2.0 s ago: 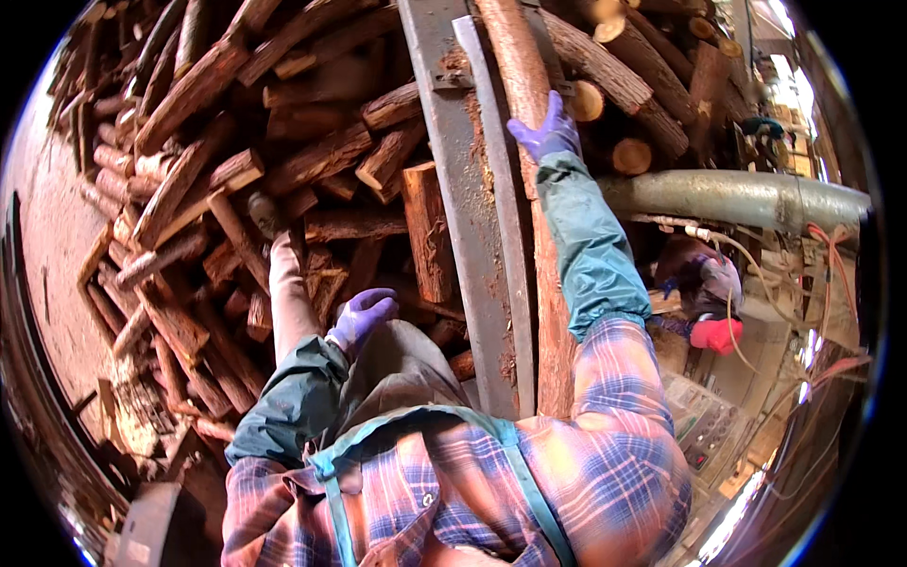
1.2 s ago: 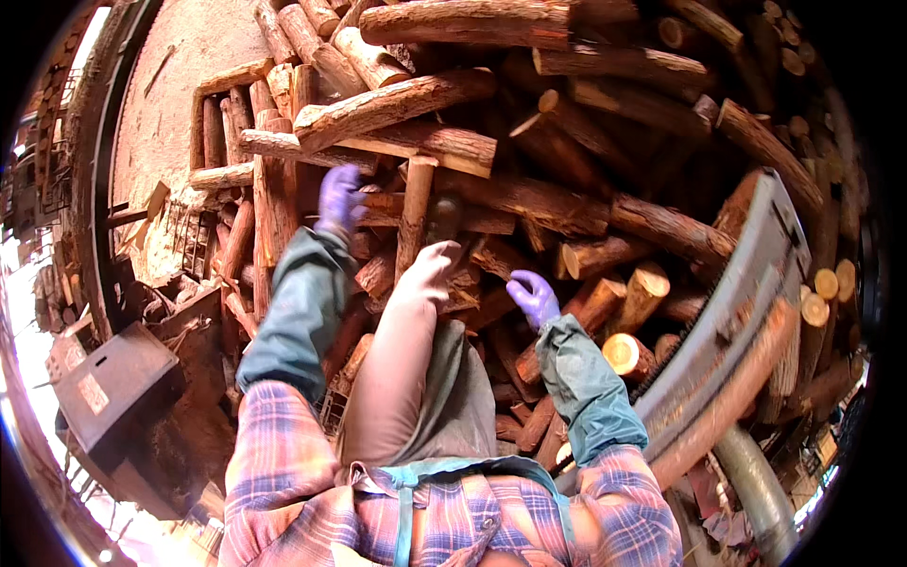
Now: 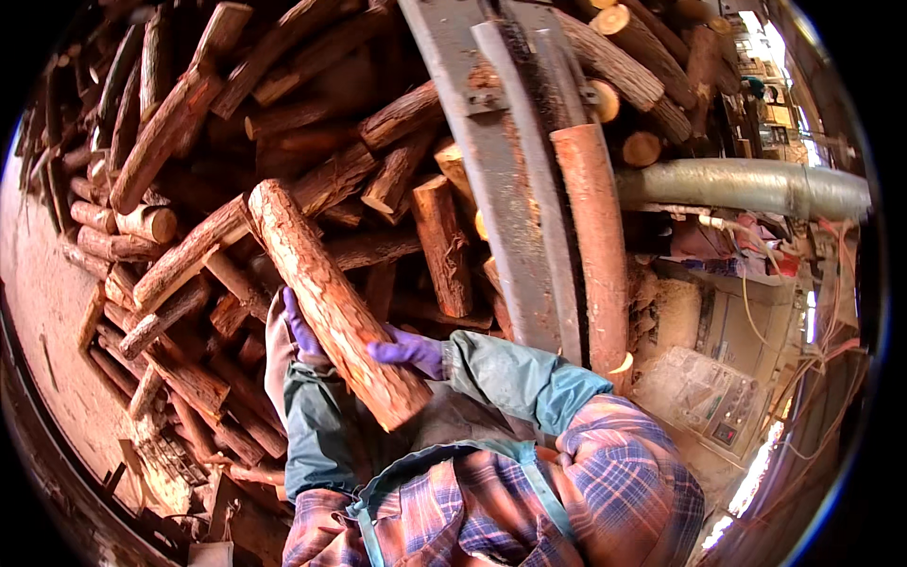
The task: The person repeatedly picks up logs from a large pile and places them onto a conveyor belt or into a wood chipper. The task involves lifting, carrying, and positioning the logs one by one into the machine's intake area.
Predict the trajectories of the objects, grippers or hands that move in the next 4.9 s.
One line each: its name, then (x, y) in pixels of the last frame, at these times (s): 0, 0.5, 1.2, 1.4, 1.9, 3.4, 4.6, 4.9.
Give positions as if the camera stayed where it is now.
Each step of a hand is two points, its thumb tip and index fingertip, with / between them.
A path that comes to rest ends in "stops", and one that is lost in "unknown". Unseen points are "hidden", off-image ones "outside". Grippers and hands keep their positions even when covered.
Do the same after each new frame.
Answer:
rough orange-brown log: (337, 305) (600, 83) (539, 110) stops
log with a pale notched end: (191, 252) (191, 252) (191, 252) (191, 252) (186, 264) (205, 303) (553, 112) (573, 140)
left hand: (282, 292)/(312, 273) (566, 203)/(566, 178) (427, 341)/(425, 331) (361, 310)/(365, 299) (204, 256)/(222, 247) (195, 325)/(223, 310) (576, 386)/(573, 362) (497, 364)/(493, 346)
right hand: (374, 349)/(350, 329) (598, 75)/(565, 54) (407, 170)/(413, 132) (304, 228)/(317, 221) (225, 224)/(229, 230) (213, 315)/(224, 301) (546, 163)/(590, 111) (566, 183)/(602, 139)

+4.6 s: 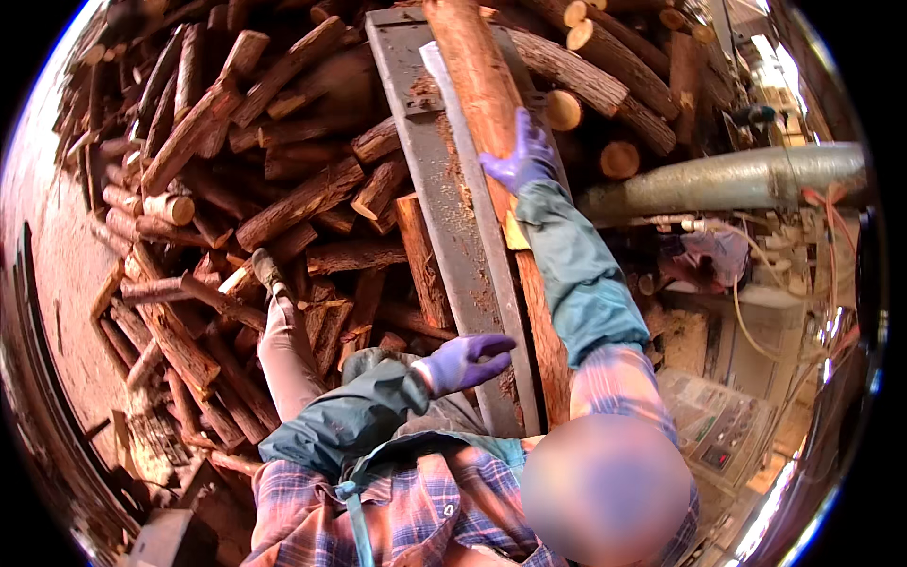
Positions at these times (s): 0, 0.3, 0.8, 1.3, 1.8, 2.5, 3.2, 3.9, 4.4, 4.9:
log with a pale notched end: (485, 106) (503, 128) (455, 149) (455, 149) (455, 149) (455, 149) (455, 149) hidden hidden hidden
thick reddish log with stripped patch: (300, 203) (300, 203) (300, 203) (307, 217) (352, 265) (404, 144) (500, 100) (572, 371) stops
log with flaky bark: (377, 139) (377, 139) (377, 139) (377, 139) (377, 139) (377, 139) (377, 139) (395, 112) (412, 125) (400, 153)
left hand: (508, 363)/(511, 343) (432, 337)/(434, 323) (245, 232)/(251, 242) (235, 230)/(247, 233) (306, 264)/(300, 260) (412, 261)/(374, 195) (438, 337)/(440, 319) (355, 160)/(352, 136) (370, 146)/(368, 146) (392, 188)/(392, 181)
right hand: (482, 152)/(525, 103) (499, 167)/(531, 123) (309, 270)/(318, 269) (322, 221)/(321, 230) (353, 215)/(326, 232) (426, 80)/(395, 82) (447, 83)/(472, 46) (377, 177)/(404, 160) (407, 146)/(402, 154) (399, 203)/(385, 205)

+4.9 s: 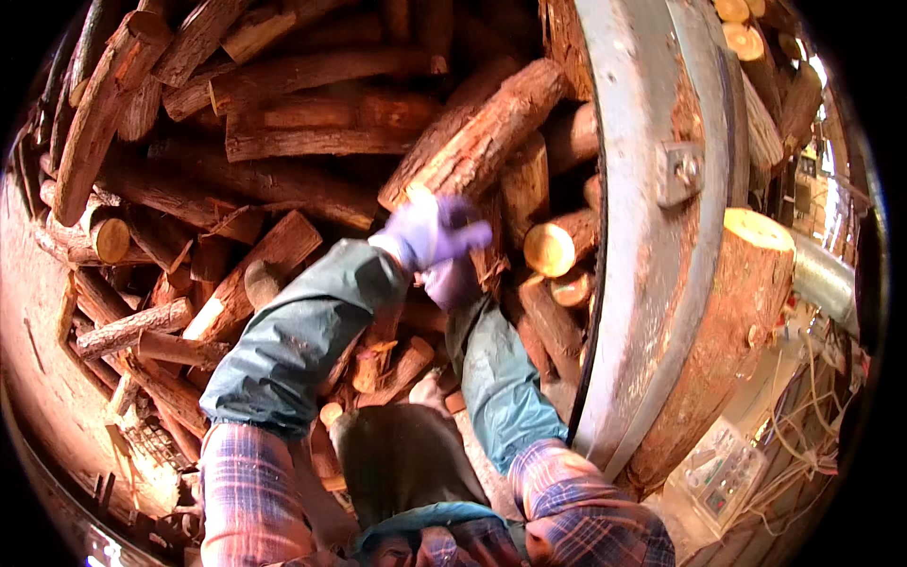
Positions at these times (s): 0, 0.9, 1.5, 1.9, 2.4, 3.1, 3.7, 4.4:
log with flaky bark: (482, 142) (436, 309) (719, 485) (714, 250) (687, 316) (671, 342) (685, 413) hidden
log with peeling orange bark: hidden hidden hidden (389, 347) (389, 347) (389, 347) (389, 347) (387, 322)
left hand: (483, 230)/(468, 197) (384, 387)/(422, 406) (609, 544)/(601, 500) (605, 533)/(614, 509) (552, 528)/(549, 510) (554, 518)/(550, 501) (457, 525)/(450, 506) (375, 359)/(359, 342)
right hand: (469, 222)/(436, 213) (446, 305)/(418, 300) (793, 417)/(757, 355) (740, 270)/(741, 191) (702, 322)/(749, 274) (682, 358)/(733, 313) (614, 443)/(650, 420) (388, 323)/(395, 321)

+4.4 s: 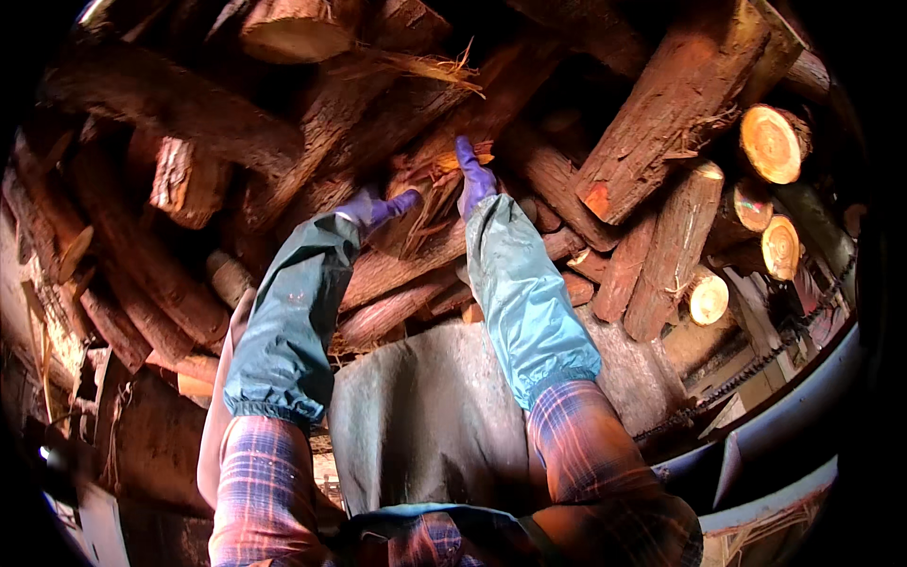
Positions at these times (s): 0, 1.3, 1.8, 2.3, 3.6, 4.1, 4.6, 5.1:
log with peeling orange bark: (461, 142) hidden hidden (765, 485) stops
straight log with fibrous bark: (404, 265) (404, 265) (404, 265) (404, 265) (373, 363) (665, 518) hidden hidden

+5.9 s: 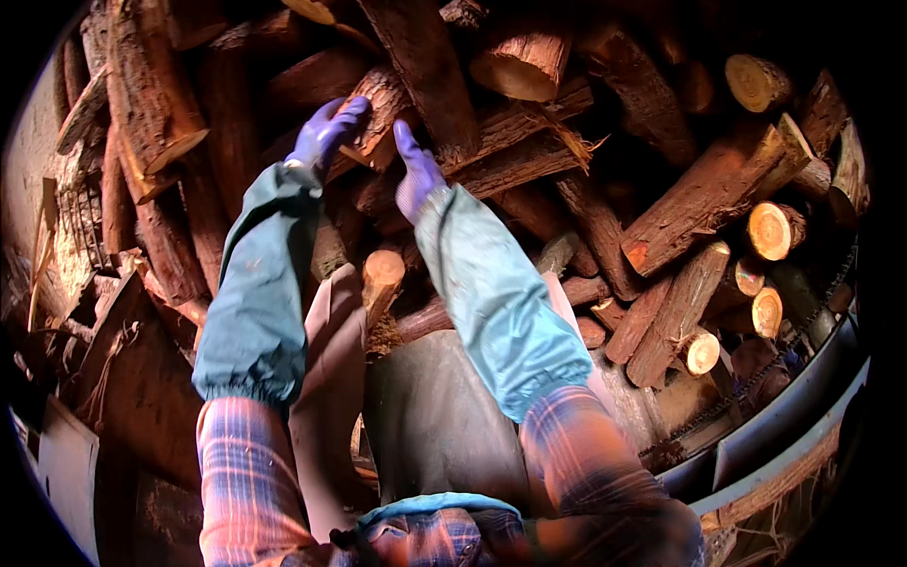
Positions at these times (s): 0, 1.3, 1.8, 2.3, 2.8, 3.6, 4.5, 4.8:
thin brown log: (425, 71) (42, 151) (79, 172) (79, 172) hidden hidden hidden hidden
long curved reddish log: outside outside outside outside outside hidden (768, 525) (759, 544)
log with pale scaly bark: (371, 113) (445, 110) stops
left hand: (364, 100)/(364, 99) (77, 254)/(53, 264) (239, 12)/(242, 36) outside outside (729, 553)/(783, 497) (807, 473)/(824, 455) (782, 504)/(794, 479)
right hand: (410, 137)/(413, 138) (632, 351)/(619, 340) (617, 268)/(592, 255) (564, 26)/(523, 50) (553, 12)/(504, 5) unknown

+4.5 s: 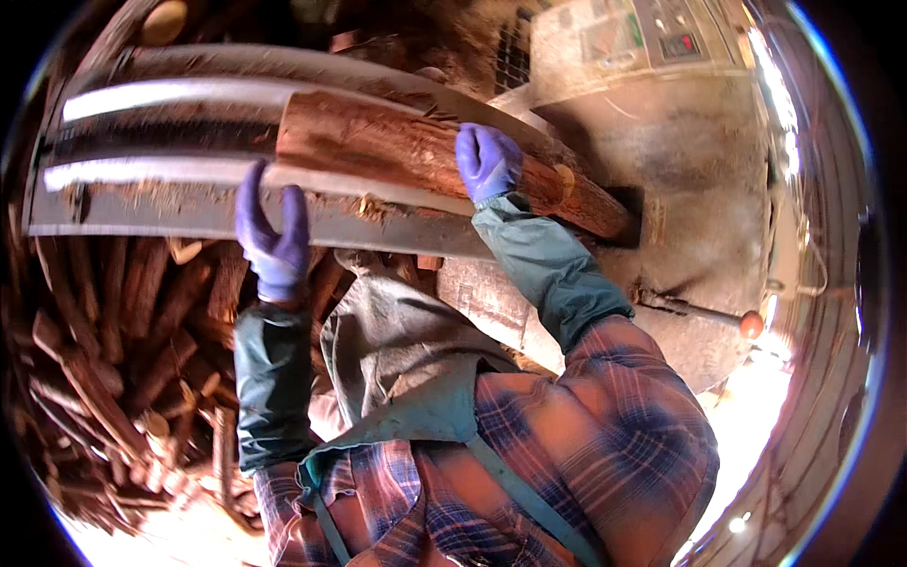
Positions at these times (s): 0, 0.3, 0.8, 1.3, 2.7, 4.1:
long curved reddish log: (418, 153) (469, 143) (332, 248) (205, 407) (205, 407) hidden
log with pale scaly bark: (269, 374) (269, 374) (269, 374) (264, 376) (254, 386) (245, 382)
left hand: (291, 193)/(262, 168) (401, 106)/(368, 84) (358, 266)/(341, 244) (287, 374)/(277, 385) (257, 406)/(260, 399) (256, 359)/(248, 363)
right hand: (464, 137)/(466, 133) (505, 147)/(502, 141) (413, 186)/(405, 168) (281, 358)/(295, 350) (246, 373)/(257, 387) (236, 354)/(244, 348)

